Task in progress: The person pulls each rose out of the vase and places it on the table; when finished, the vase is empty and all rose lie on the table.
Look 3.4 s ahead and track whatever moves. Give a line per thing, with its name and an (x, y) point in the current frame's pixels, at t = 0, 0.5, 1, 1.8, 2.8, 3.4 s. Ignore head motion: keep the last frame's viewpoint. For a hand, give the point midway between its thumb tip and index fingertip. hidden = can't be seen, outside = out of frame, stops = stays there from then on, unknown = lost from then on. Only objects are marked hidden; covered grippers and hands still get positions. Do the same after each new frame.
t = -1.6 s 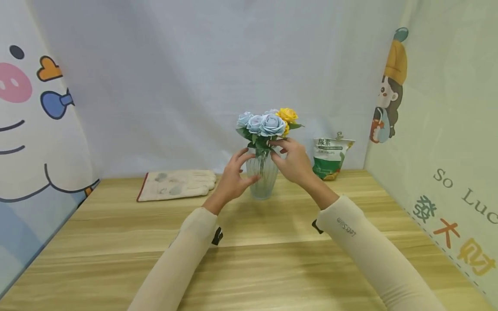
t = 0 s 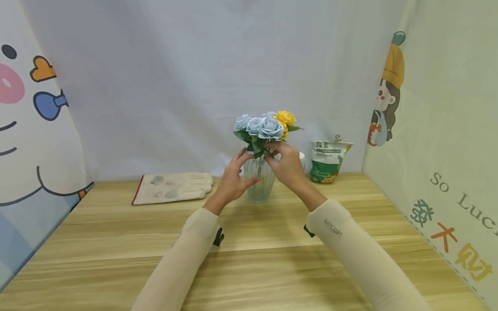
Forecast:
light blue rose: (271, 130) (273, 130) (273, 129) (274, 126) (280, 119) (310, 91)
right hand: (261, 151) (262, 151) (262, 149) (262, 146) (268, 137) (283, 118)

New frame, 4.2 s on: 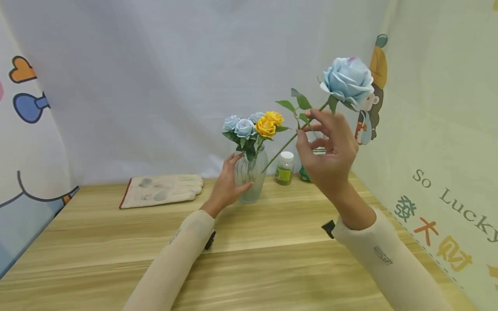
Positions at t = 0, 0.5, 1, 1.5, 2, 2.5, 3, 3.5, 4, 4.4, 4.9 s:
light blue rose: (348, 83) (351, 107) (342, 123) (337, 137) (330, 151) (327, 163) (324, 167) (326, 175) (324, 183) stops
right hand: (298, 123) (308, 146) (313, 162) (317, 173) (321, 181) (324, 188) (324, 193) (325, 198) (324, 203) (324, 205) (330, 191)

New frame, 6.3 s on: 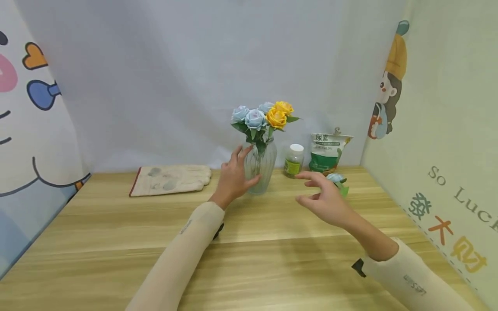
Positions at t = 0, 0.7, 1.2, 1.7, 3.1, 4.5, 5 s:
yellow rose: (276, 118) (276, 118) (276, 118) (276, 118) (282, 107) (299, 78) (322, 59)
right hand: (290, 185) (277, 181) (269, 164) (265, 144) (265, 128) (274, 103) (285, 89)

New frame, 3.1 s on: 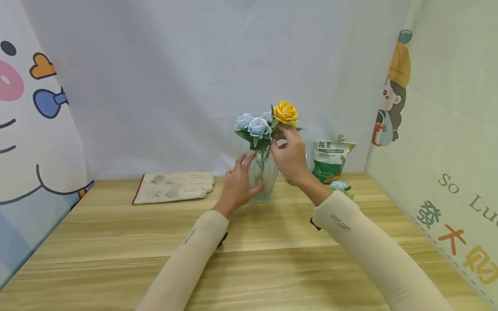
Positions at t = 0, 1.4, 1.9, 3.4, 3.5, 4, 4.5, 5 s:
yellow rose: (286, 114) (302, 85) (326, 67) (321, 128) (321, 131) (312, 156) (320, 161) (319, 169)
right hand: (269, 135) (278, 110) (290, 97) (303, 163) (303, 166) (306, 183) (314, 185) (314, 189)

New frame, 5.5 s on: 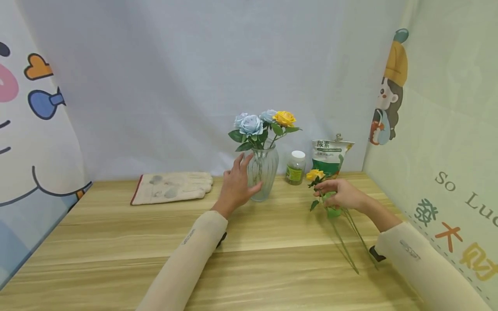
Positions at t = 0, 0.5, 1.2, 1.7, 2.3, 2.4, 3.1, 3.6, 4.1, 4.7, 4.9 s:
yellow rose: (315, 176) (311, 180) (309, 188) stops
right hand: (312, 193) (309, 197) (308, 202) (309, 201) (308, 183) (305, 181) (290, 169) (278, 157) (270, 149) (265, 148) (265, 148)

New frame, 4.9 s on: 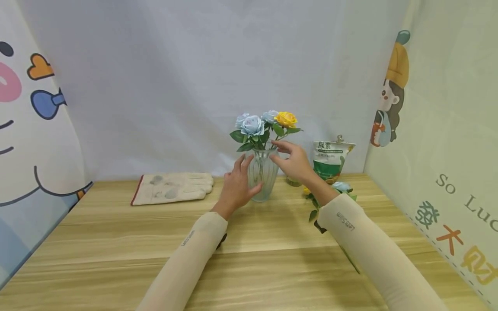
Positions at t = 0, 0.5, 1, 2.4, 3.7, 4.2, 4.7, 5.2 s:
yellow rose: (286, 120) (284, 121) (283, 121) (288, 118) (313, 98) (338, 84) (378, 81) (394, 93)
right hand: (266, 149) (266, 151) (265, 153) (268, 144) (280, 126) (294, 114) (311, 116) (320, 134)

